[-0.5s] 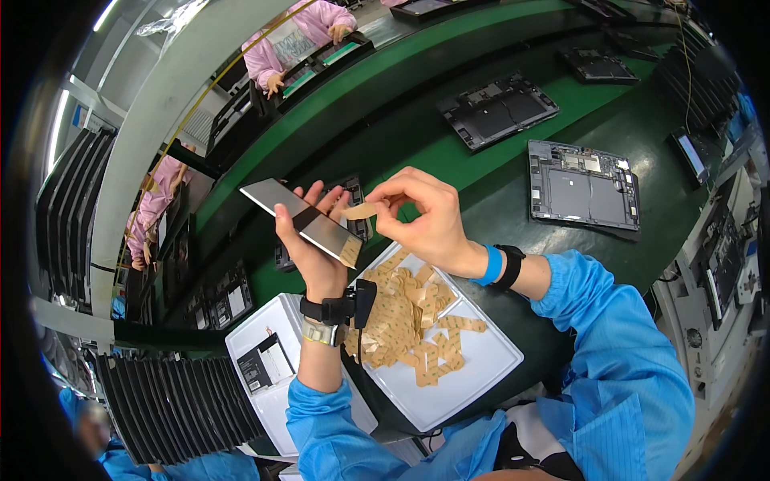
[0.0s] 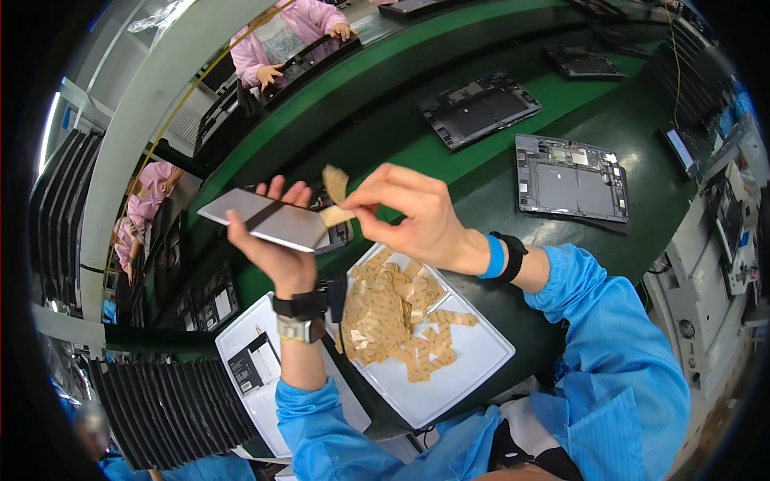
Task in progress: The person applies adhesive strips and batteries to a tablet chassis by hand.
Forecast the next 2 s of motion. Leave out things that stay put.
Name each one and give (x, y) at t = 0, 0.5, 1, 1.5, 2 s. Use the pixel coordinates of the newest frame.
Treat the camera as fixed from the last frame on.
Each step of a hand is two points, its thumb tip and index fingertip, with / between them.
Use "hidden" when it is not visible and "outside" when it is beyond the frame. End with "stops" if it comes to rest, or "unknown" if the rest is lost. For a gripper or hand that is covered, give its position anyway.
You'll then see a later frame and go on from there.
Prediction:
flat silver battery with black stripe: (263, 220) (232, 228) (297, 207) (435, 140) (467, 117)
black tablet chassis: (480, 109) (480, 109) (428, 148) (435, 155) (414, 162)
left hand: (231, 211)/(269, 183) (201, 214)/(234, 187) (286, 181)/(298, 169) (426, 172)/(405, 109) (418, 178)/(417, 150)
right hand: (363, 220)/(350, 212) (435, 178)/(426, 168) (468, 149)/(486, 119) (445, 122)/(437, 97) (482, 111)/(475, 89)

